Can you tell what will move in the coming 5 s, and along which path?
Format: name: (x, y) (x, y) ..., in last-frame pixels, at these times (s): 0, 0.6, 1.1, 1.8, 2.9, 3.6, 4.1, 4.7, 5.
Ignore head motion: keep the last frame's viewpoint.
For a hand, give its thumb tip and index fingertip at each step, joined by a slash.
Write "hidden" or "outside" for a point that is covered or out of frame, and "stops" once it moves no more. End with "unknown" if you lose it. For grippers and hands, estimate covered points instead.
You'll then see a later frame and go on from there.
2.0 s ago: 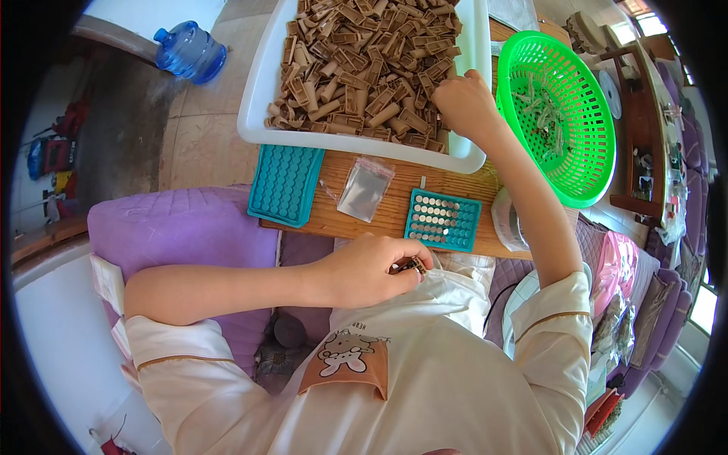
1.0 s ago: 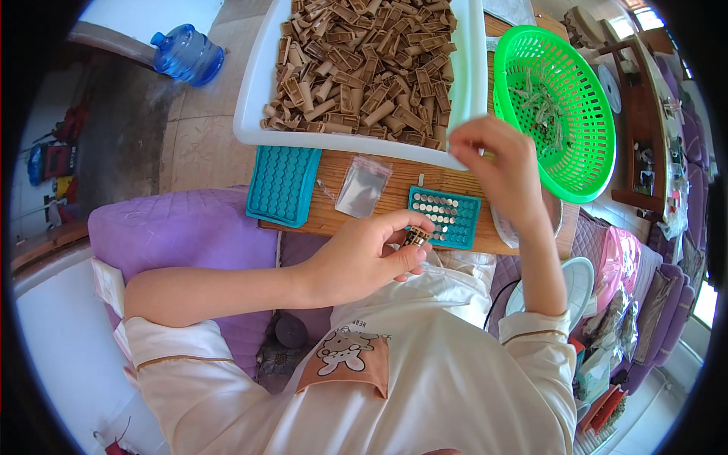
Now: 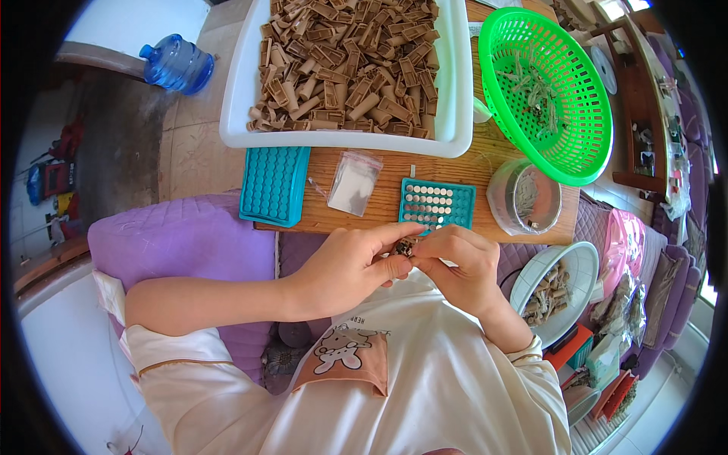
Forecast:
brown cork-shaped casing half with batteries and LED wire: (404, 247) (405, 248) (381, 202) (378, 172) (378, 174) (392, 238) (385, 278) (397, 262) (407, 259)
brown plastic casing cover half: hidden hidden hidden (463, 139) (378, 162) (393, 231) (389, 273) (400, 258) (411, 256)
left hand: (402, 266)/(415, 235) (413, 269)/(426, 252) (391, 187)/(401, 183) (373, 163)/(391, 141) (389, 184)/(390, 145) (408, 264)/(412, 214) (396, 290)/(362, 263) (406, 285)/(389, 251) (418, 261)/(430, 252)
right hand: (418, 257)/(425, 250) (412, 257)/(393, 209) (400, 109)/(398, 101) (457, 153)/(453, 117) (357, 194)/(373, 174) (363, 228)/(370, 215) (384, 280)/(400, 264) (385, 290)/(374, 273) (405, 282)/(383, 285)

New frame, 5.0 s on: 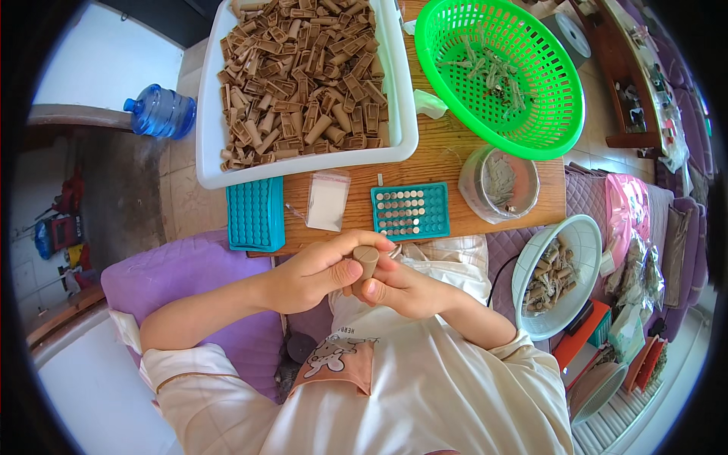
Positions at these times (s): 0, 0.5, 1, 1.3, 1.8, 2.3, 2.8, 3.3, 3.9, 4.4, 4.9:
brown cork-shaped casing half with batteries and LED wire: (364, 265) (352, 243) (352, 246) (355, 250) (355, 252) (360, 253) (348, 238) (348, 243) (351, 243) (353, 240) (356, 248)
brown plastic casing cover half: (367, 262) (355, 243) (355, 246) (358, 250) (359, 252) (363, 254) (351, 238) (352, 243) (355, 243) (357, 240) (359, 248)
left hand: (367, 266)/(387, 255) (354, 227)/(371, 222) (353, 229)/(373, 225) (355, 230)/(373, 232) (357, 233)/(374, 235) (361, 236)/(377, 240) (343, 216)/(362, 219) (347, 222)/(365, 226) (351, 224)/(370, 227) stops
right hand: (364, 287)/(351, 293) (491, 168)/(495, 162) (503, 168)/(505, 164) (508, 173)/(509, 172) (514, 176)/(515, 173) (614, 156)/(616, 145) (587, 162)/(590, 156) (489, 181)/(486, 170) (504, 175)/(503, 173) (502, 182)/(502, 177) (381, 233)/(387, 226)

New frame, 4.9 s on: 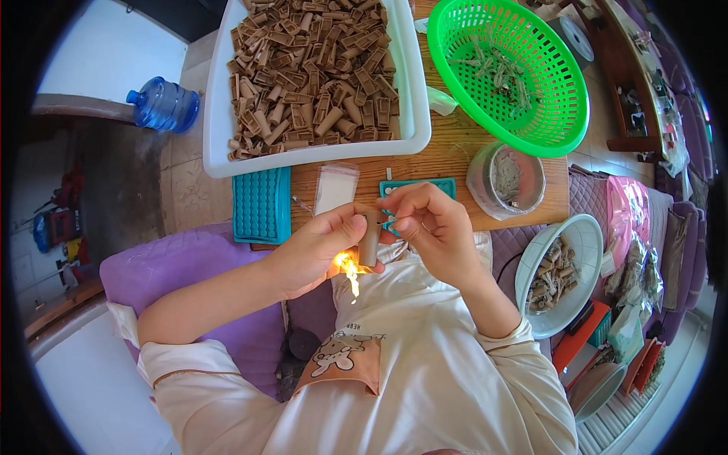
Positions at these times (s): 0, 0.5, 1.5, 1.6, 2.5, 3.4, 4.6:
brown cork-shaped casing half with batteries and LED wire: (369, 239) (368, 246) (368, 245) (370, 246) (526, 252) hidden hidden
brown plastic casing cover half: (372, 239) (371, 246) (372, 245) (373, 246) (529, 252) hidden hidden
left hand: (362, 211)/(385, 218) (367, 220)/(387, 220) (364, 217)/(379, 220) (369, 221)/(383, 222) (355, 213)/(369, 218) (370, 258)/(378, 245) (357, 207)/(358, 187)
right hand: (395, 223)/(401, 216) (387, 221)/(391, 221) (382, 231)/(386, 226) (386, 232)/(391, 227) (535, 265)/(536, 253) (525, 191)/(525, 188) (363, 180)/(363, 167)

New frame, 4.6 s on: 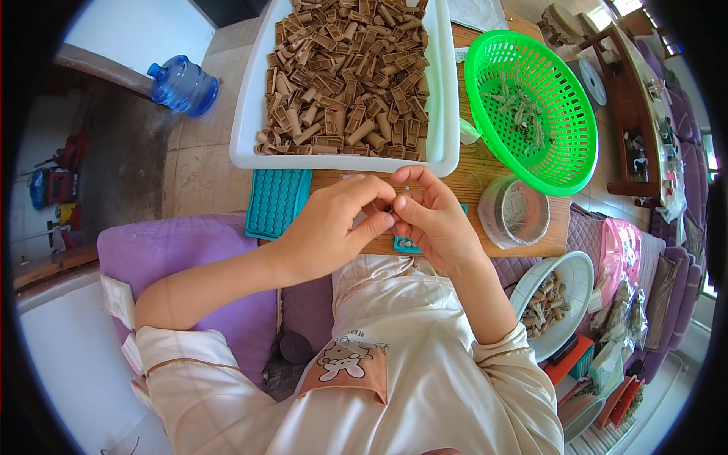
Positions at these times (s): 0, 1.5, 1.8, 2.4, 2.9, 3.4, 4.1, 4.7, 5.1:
brown plastic casing half: hidden (377, 159) (376, 155) (376, 172) (383, 176) (379, 194) (373, 183) (385, 213) (450, 218)
bundled LED wire string: (389, 208) (364, 175) (383, 242) (391, 265) (394, 273) hidden hidden (394, 298) (453, 311)
left hand: (389, 219)/(392, 200) (367, 167)/(361, 157) (363, 168)/(359, 158) (369, 174)/(361, 161) (375, 181)/(364, 164) (388, 204)/(399, 180) (385, 194)/(388, 178) (390, 207)/(396, 197) (444, 203)/(459, 197)
right hand: (397, 195)/(396, 182) (376, 167)/(377, 146) (373, 170)/(366, 161) (377, 184)/(362, 181) (384, 190)/(368, 181) (386, 205)/(369, 203) (365, 219)/(388, 183) (394, 246)/(403, 204) (463, 252)/(474, 214)

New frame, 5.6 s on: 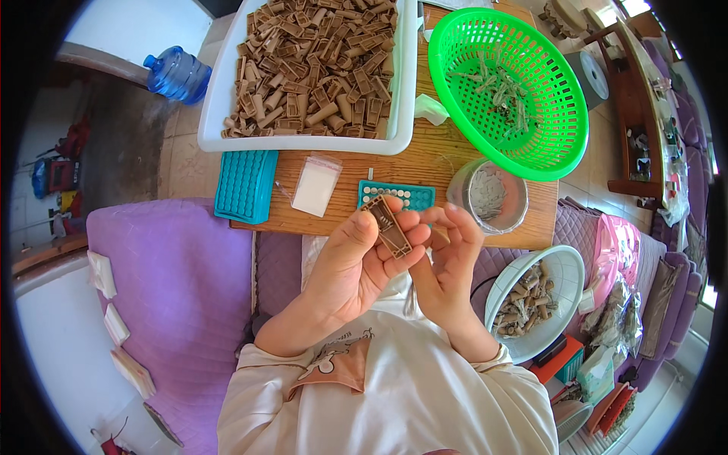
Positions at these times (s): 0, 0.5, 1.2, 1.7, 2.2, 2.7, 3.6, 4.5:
brown plastic casing half: (388, 226) (397, 252) (367, 266) (370, 263) (392, 255) (387, 249) (377, 250) (384, 242)
left hand: (357, 214)/(395, 206) (406, 264)/(406, 235) (368, 261)/(374, 244) (369, 261)/(376, 241) (391, 252)/(398, 231) (387, 243)/(394, 227) (374, 242)/(386, 228) (383, 240)/(392, 218)
right hand: (415, 251)/(447, 211) (403, 257)/(409, 228) (402, 232)/(401, 214) (413, 202)/(405, 188) (417, 201)/(413, 184) (405, 245)/(399, 237) (410, 210)/(408, 196) (410, 216)/(401, 211)

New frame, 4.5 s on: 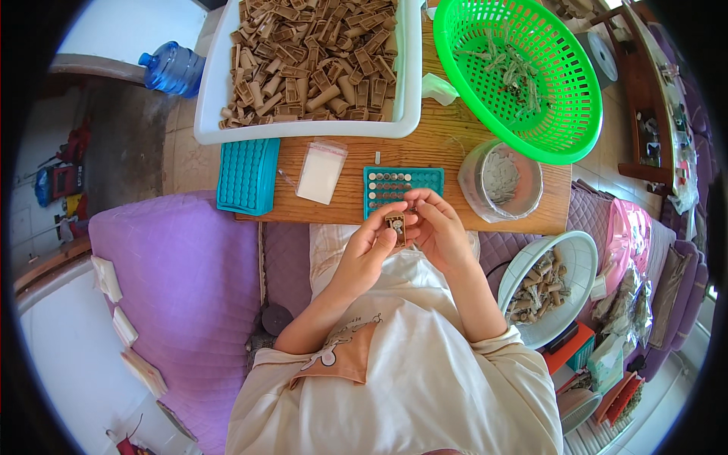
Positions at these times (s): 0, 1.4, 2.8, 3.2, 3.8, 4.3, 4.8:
brown plastic casing half: (395, 230) (408, 187) (384, 186) (375, 182) (382, 171) hidden hidden
bundled LED wire string: hidden (401, 230) (391, 234) (380, 207) (381, 153) (390, 152) (396, 154)
left hand: (394, 228)/(402, 204) (416, 200)/(411, 174) (385, 178)/(395, 176) (374, 182)/(384, 175) (384, 177)/(394, 157) (401, 176)/(405, 164) (410, 184)/(411, 171)
right hand: (421, 201)/(412, 196) (420, 194)/(417, 197) (398, 200)/(393, 204) (378, 213)/(378, 208) (377, 209)/(377, 202) (371, 214)/(370, 204) (371, 214)/(368, 204)

